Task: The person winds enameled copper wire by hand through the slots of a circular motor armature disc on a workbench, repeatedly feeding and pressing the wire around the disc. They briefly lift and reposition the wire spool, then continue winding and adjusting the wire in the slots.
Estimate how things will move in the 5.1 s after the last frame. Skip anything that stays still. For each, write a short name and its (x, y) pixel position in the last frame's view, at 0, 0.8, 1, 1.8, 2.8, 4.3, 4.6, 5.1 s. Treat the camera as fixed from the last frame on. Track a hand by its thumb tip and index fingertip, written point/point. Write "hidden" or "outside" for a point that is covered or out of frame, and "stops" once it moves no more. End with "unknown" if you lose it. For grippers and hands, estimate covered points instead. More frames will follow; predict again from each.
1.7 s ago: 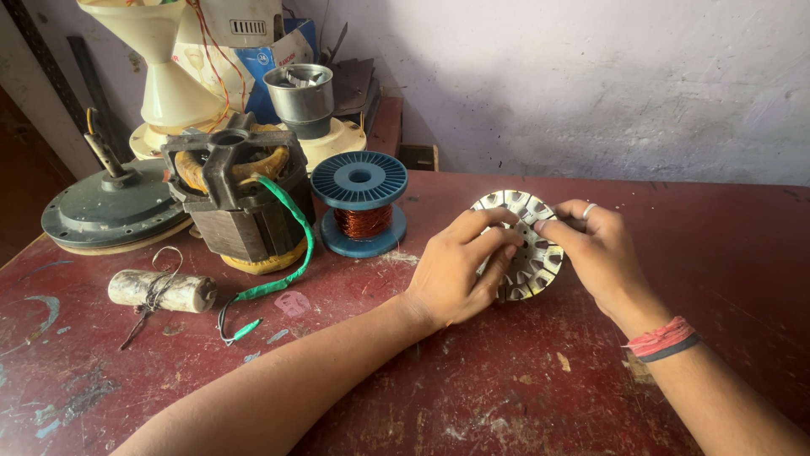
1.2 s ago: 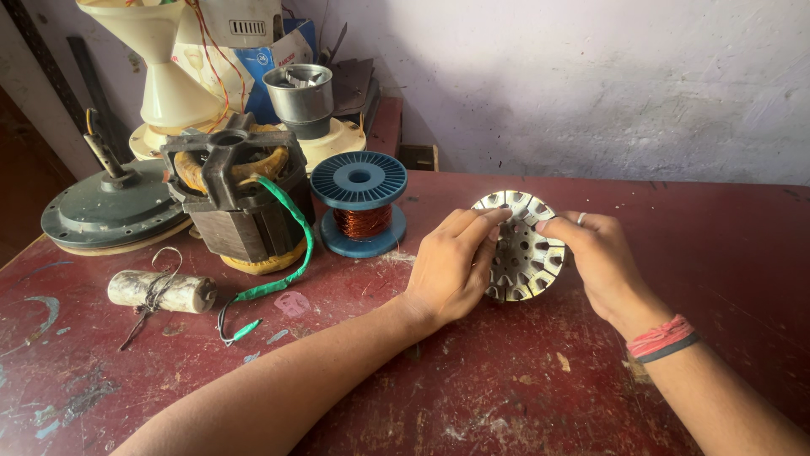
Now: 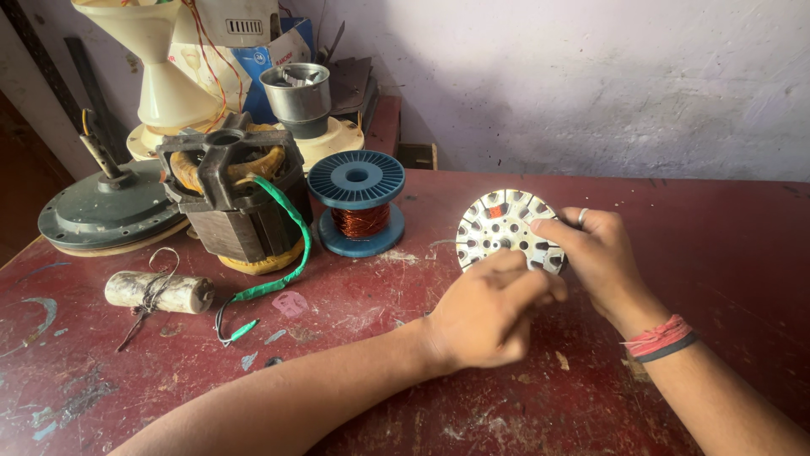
left hand: (520, 315)/(557, 293) (483, 260)/(522, 206) (485, 268)/(518, 216) (515, 250)/(500, 237) (523, 301)/(529, 296) (506, 248)/(523, 206) (508, 248)/(516, 208) (506, 253)/(531, 219)
right hand: (541, 227)/(533, 231) (534, 227)/(526, 231) (540, 222)/(531, 230) (531, 220)/(525, 221) (528, 223)/(527, 230) (537, 220)/(531, 193) (534, 232)/(528, 211) (542, 234)/(540, 226)

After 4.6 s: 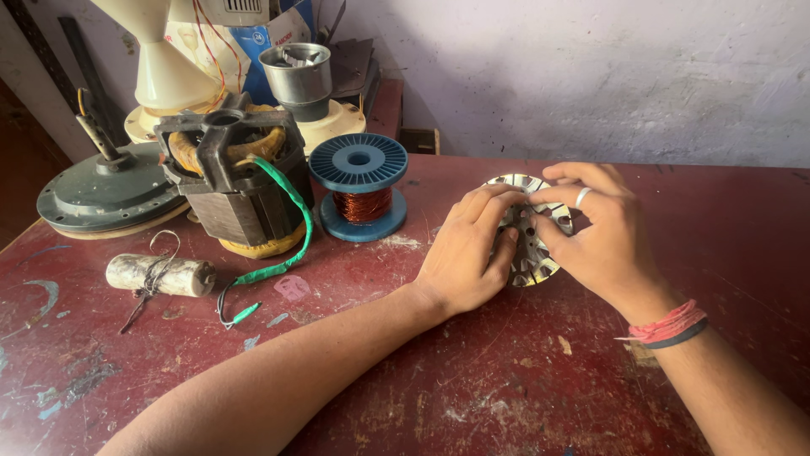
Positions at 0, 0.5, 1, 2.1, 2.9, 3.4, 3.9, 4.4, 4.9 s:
thin copper wire strand: hidden (507, 320) (577, 282) hidden hidden hidden hidden hidden hidden
left hand: (513, 234)/(522, 194) (511, 239)/(537, 205) (515, 239)/(536, 208) (526, 239)/(521, 225) (498, 222)/(502, 218) (508, 253)/(508, 262) (514, 253)/(498, 265) (552, 307)/(523, 321) (585, 348)/(548, 363)
right hand: (540, 218)/(535, 196) (548, 221)/(546, 213) (582, 192)/(576, 192) (570, 217)/(556, 204) (570, 224)/(552, 209) (570, 225)/(549, 214) (567, 224)/(549, 215) (578, 197)/(563, 198) (567, 195)/(557, 204)

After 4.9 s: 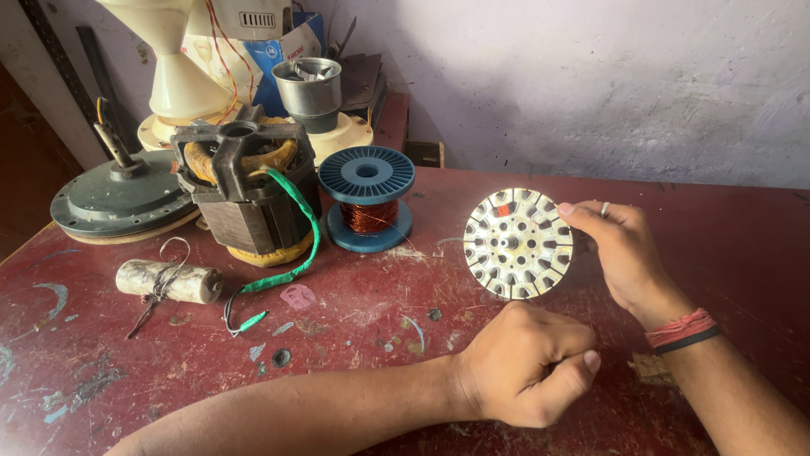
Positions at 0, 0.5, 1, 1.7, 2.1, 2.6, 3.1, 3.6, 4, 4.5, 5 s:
thin copper wire strand: hidden hidden hidden hidden hidden hidden hidden hidden (492, 354) (521, 353) (549, 351)
left hand: (587, 364)/(550, 378) (580, 354)/(562, 372) (579, 342)/(558, 347) (547, 272)/(516, 239) (535, 264)/(520, 255) (541, 271)/(514, 268) (524, 274)/(512, 274) (606, 395)/(590, 388) outside (590, 368)/(591, 356) (501, 258)/(522, 211)
right hand: (570, 210)/(559, 219) (560, 214)/(551, 223) (542, 225)/(539, 228) (540, 224)/(543, 234) (551, 209)/(554, 234) (548, 215)/(546, 231) (550, 217)/(545, 229) (549, 217)/(551, 222) (543, 219)/(544, 199) (533, 232)/(530, 214) (514, 245)/(508, 240)

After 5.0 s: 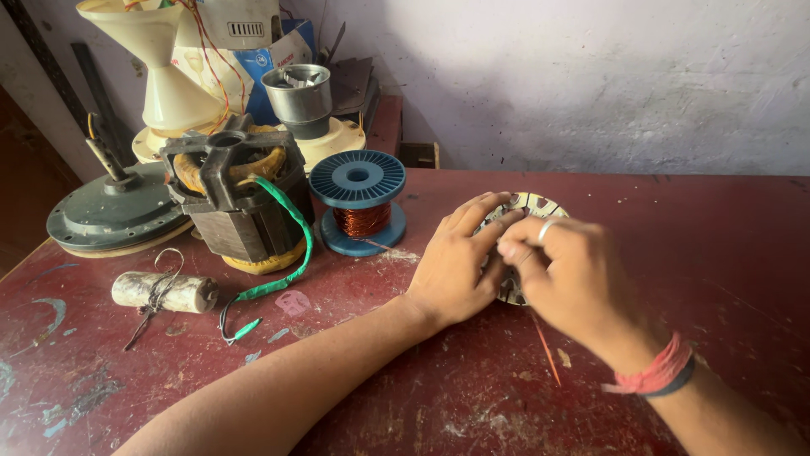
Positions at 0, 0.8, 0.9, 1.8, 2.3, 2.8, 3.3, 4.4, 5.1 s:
white slotted armature disc: (516, 247) (520, 247) (525, 248) (525, 246) (523, 245) (524, 245) (512, 238) (506, 232) (513, 238)
thin copper wire strand: (547, 348) (450, 324) (440, 339) (480, 337) (492, 302) (503, 267) hidden (503, 230) (497, 227)
left hand: (497, 257)/(516, 209) (513, 270)/(523, 204) (497, 259)/(517, 202) (508, 278)/(543, 233) (508, 279)/(539, 230) (515, 263)/(517, 203) (518, 273)/(522, 192) (509, 262)/(492, 183) (503, 235)/(507, 213)
right hand: (508, 243)/(502, 238) (522, 261)/(501, 259) (551, 221)/(534, 212) (588, 216)/(580, 214) (583, 212)/(575, 203) (576, 222)/(563, 209) (569, 229)/(555, 214) (557, 205)/(534, 216) (553, 218)/(537, 219)

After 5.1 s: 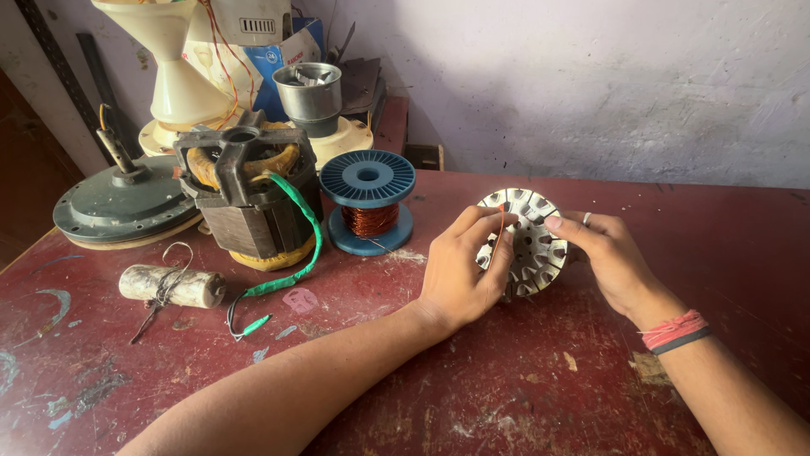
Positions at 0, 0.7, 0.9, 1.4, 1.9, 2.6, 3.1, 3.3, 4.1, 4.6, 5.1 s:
thin copper wire strand: (501, 231) (522, 260) (541, 281) (556, 304) (577, 317) (591, 334) (601, 360) (605, 364) (598, 360) (409, 278) (411, 282)
left hand: (508, 238)/(512, 217) (509, 250)/(495, 246) (518, 269)/(507, 255) (549, 283)/(531, 296) (556, 310)/(521, 323) (572, 330)/(534, 338) (582, 350)/(542, 359) (587, 355)/(545, 361) (582, 348)/(551, 353) (585, 394)/(562, 380) (574, 381)/(555, 371)
right hand: (555, 223)/(539, 224) (559, 227)/(543, 226) (561, 227)/(545, 227) (561, 224)/(543, 223) (563, 226)/(546, 222) (541, 225)/(536, 223) (556, 219)/(552, 225) (558, 220)/(558, 227) (548, 223)/(541, 225) (553, 226)/(546, 227) (550, 225)/(547, 232)

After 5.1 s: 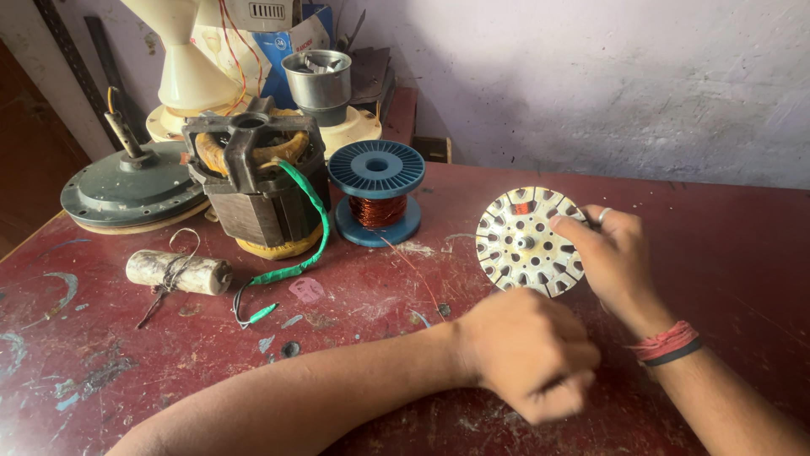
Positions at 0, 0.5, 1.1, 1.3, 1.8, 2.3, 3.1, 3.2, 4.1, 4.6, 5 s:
thin copper wire strand: (418, 275) (441, 338) (389, 277) (389, 277) (481, 364) (483, 360) (403, 275) (403, 274) (419, 283) (523, 320) (523, 312)
left hand: (581, 378)/(561, 368) (501, 221)/(502, 216) (518, 235)/(512, 228) (514, 227)/(509, 219) (505, 238)/(523, 240) (512, 241)/(532, 244) (518, 243)/(533, 246) (516, 245)/(529, 245) (562, 369)/(537, 364) (529, 248)/(538, 210) (541, 252)/(544, 237)
right hand: (560, 221)/(556, 229) (557, 215)/(548, 226) (562, 210)/(552, 227) (564, 209)/(552, 228) (555, 222)/(550, 223) (558, 224)/(556, 224) (562, 222)/(557, 221) (558, 222)/(554, 222) (544, 221)/(541, 225) stops

